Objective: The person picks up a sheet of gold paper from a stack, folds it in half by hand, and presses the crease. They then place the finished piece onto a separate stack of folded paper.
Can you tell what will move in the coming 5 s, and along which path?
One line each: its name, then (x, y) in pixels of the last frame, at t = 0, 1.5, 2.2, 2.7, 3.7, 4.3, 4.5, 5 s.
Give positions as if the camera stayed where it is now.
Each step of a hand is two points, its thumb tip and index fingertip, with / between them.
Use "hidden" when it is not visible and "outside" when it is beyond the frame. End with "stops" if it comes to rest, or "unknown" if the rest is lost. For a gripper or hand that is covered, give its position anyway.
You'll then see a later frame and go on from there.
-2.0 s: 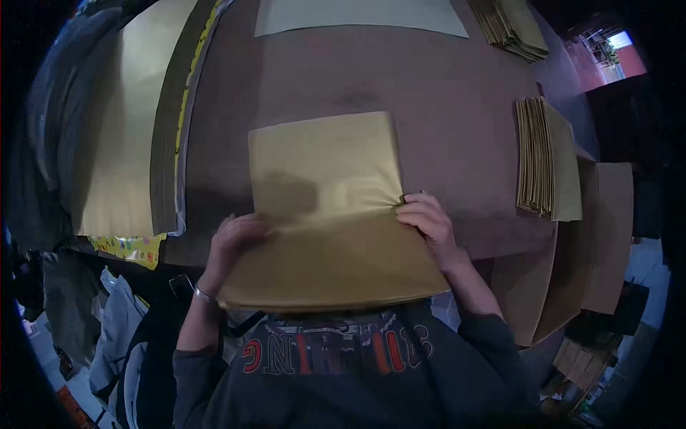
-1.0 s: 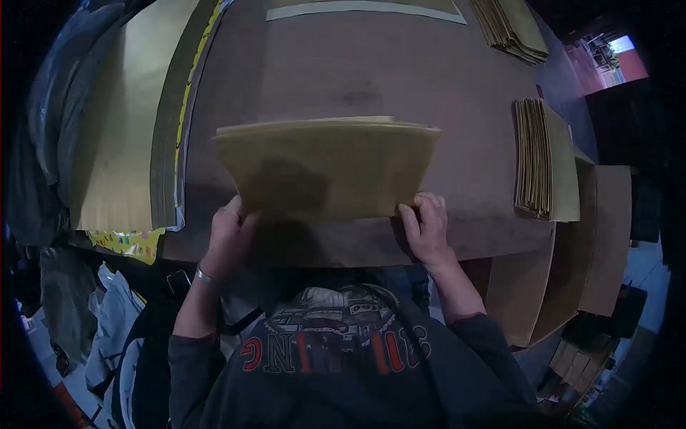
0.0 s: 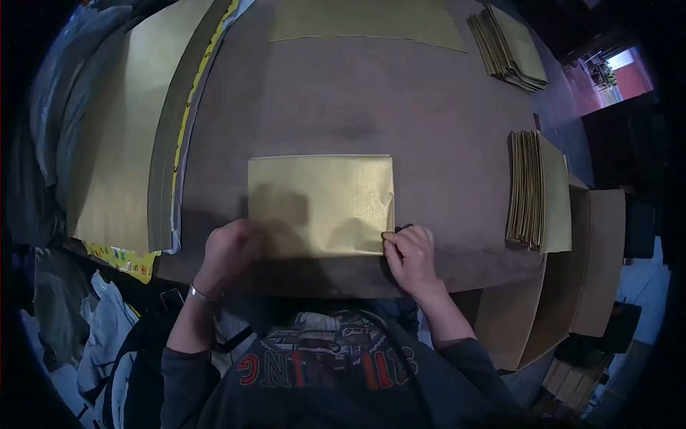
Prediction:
left hand: (256, 239)/(255, 229) (347, 214)/(349, 184) (341, 213)/(343, 179) (314, 182)/(308, 158) (284, 162)/(280, 160) (296, 228)/(290, 208) (292, 222)/(288, 195) (330, 233)/(325, 188)
right hand: (389, 244)/(388, 238) (384, 243)/(377, 225) (372, 173)/(370, 152) (373, 175)/(372, 160) (373, 178)/(373, 164) (362, 183)/(362, 164) (362, 183)/(362, 163) (334, 198)/(334, 165)

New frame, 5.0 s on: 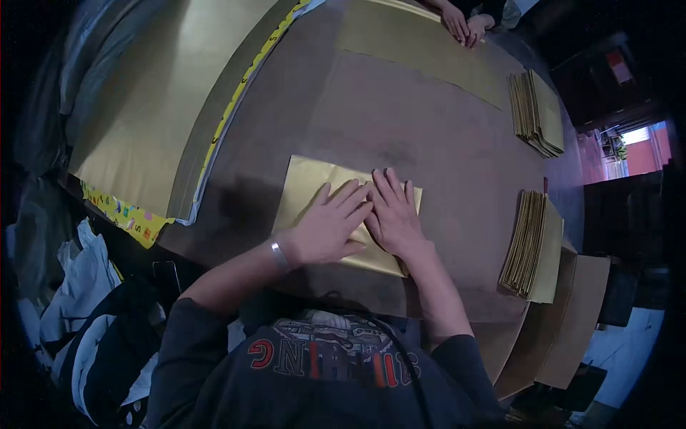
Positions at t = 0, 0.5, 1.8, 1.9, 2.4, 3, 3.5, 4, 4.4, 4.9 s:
left hand: (359, 244)/(365, 201) (321, 202)/(320, 160) (316, 247)/(315, 211) (315, 247)/(314, 212) (317, 245)/(309, 202) (331, 258)/(325, 214) (392, 312)/(397, 259) (308, 291)/(309, 248) (304, 290)/(311, 250) (329, 282)/(342, 264)
right hand: (366, 212)/(373, 183) (361, 211)/(373, 178) (383, 216)/(399, 185) (366, 222)/(381, 189) (303, 246)/(310, 207) (370, 256)/(382, 224) (370, 257)/(380, 222) (343, 278)/(348, 242) (355, 300)/(362, 263) (392, 288)/(399, 264)

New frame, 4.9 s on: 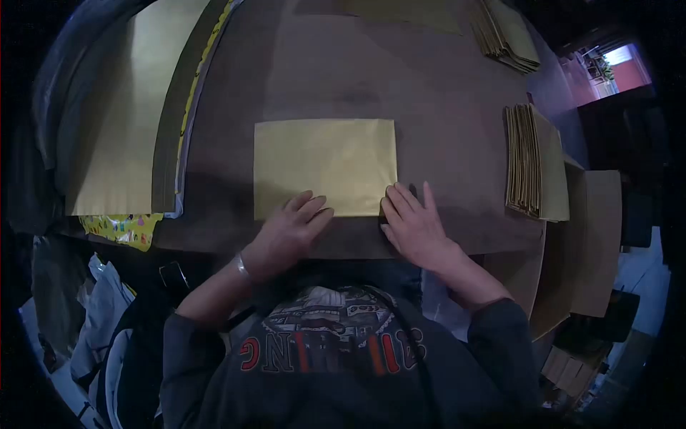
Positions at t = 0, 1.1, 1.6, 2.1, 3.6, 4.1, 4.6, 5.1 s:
folded gold paper sheet: (325, 168) (337, 159) (609, 115) (557, 162) (554, 158) hidden hidden hidden
large gold paper sheet: (122, 102) (122, 102) (122, 102) (122, 102) (122, 102) (122, 102) (68, 189) (77, 188)
left hand: (316, 234)/(325, 212) (249, 199)/(254, 186) (239, 190)/(239, 173) (240, 191)/(240, 173) (241, 197)/(235, 181) (130, 208)/(124, 200) (123, 200)/(123, 203) (123, 200)/(122, 201)
right hand: (386, 228)/(386, 200) (403, 194)/(397, 180) (618, 175)/(625, 165) (548, 200)/(554, 192) (528, 123)/(527, 98) (488, 85)/(488, 61) (194, 167)/(164, 162) (175, 198)/(148, 209)

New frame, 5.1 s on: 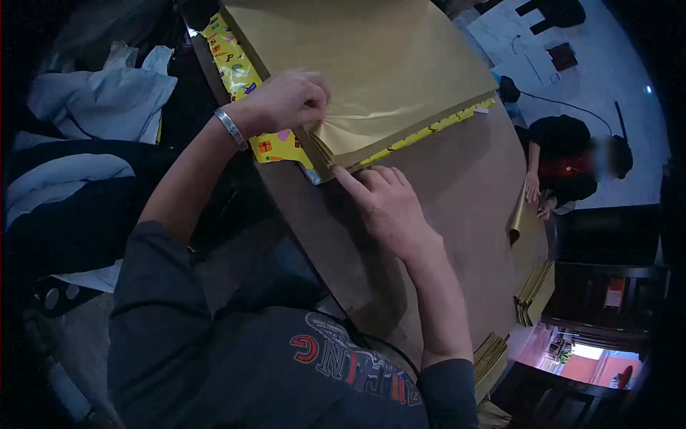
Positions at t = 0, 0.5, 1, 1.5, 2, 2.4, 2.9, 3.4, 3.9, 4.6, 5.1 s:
large gold paper sheet: (356, 59) (355, 58) (360, 49) (355, 98) (343, 121) (343, 121) (344, 119) (379, 153) (345, 179) (404, 245) (425, 286)
left hand: (320, 114)/(314, 110) (319, 115)/(314, 110) (330, 125)/(336, 115) (377, 261)/(380, 258) (296, 45)/(286, 27) (297, 33)/(275, 35) (291, 29)/(277, 35) outside outside outside (494, 156)/(486, 169)
right hand: (367, 199)/(340, 168) (360, 189)/(343, 158) (368, 169)/(362, 131) (459, 166)/(449, 168) (447, 187)/(442, 199) (449, 178)/(440, 186) (454, 181)/(446, 191) (557, 291)/(549, 280) (439, 301)/(457, 293) (525, 406)/(534, 395) (552, 345)/(549, 339)

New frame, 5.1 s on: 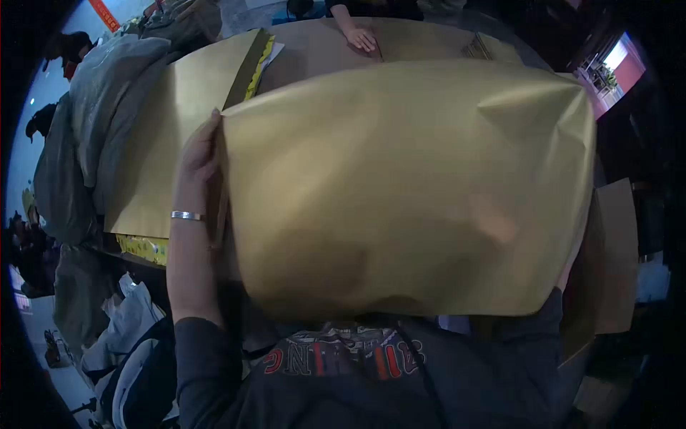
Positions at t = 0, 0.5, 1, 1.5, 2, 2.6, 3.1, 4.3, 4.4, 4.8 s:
large gold paper sheet: (402, 188) (363, 192) (343, 196) (338, 206) (335, 210) (333, 213) (333, 214) (339, 209) (346, 214) (354, 213)
left hand: (211, 112)/(228, 116) (263, 136)/(262, 147) (260, 137)/(258, 149) (252, 195)/(247, 192) (247, 206)/(244, 199) (248, 210)/(239, 199) (241, 207)/(239, 201) stops
right hand: (536, 80)/(530, 80) (481, 131)/(480, 134) (462, 192)/(463, 197) (461, 195)/(460, 204) (458, 209)/(457, 217) (458, 213)/(459, 221) (459, 214)/(459, 221) (457, 219)/(464, 224) stops

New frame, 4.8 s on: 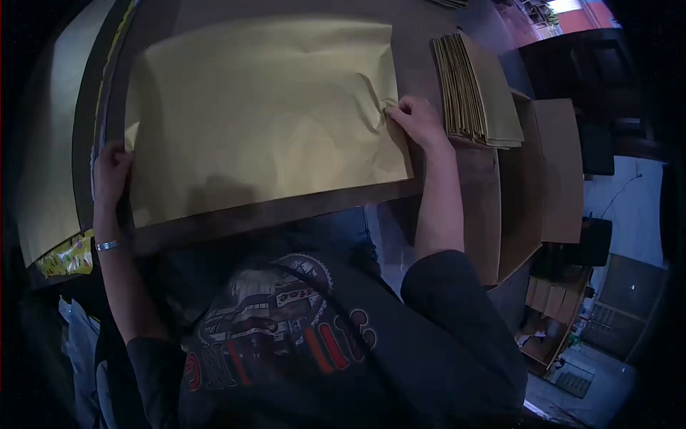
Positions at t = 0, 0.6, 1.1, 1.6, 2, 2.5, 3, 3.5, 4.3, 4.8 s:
large gold paper sheet: (263, 116) (264, 119) (255, 116) (243, 119) (247, 114) (252, 114) (243, 110) stops
left hand: (128, 154)/(124, 149) (129, 153)/(126, 146) (133, 151)/(127, 145) (133, 151)/(128, 144) (133, 150)/(128, 144) (140, 148)/(132, 135) (250, 176)/(245, 169) (249, 177)/(241, 148) (255, 175)/(246, 144) (230, 172)/(219, 157)
right hand: (387, 112)/(398, 115) (391, 114)/(403, 105) (382, 113)/(377, 100) (371, 113)/(363, 102) (373, 113)/(365, 104) (370, 114)/(362, 104) (354, 113)/(346, 102) (243, 127)/(238, 101) (293, 56)/(296, 34) (277, 117)/(272, 92)

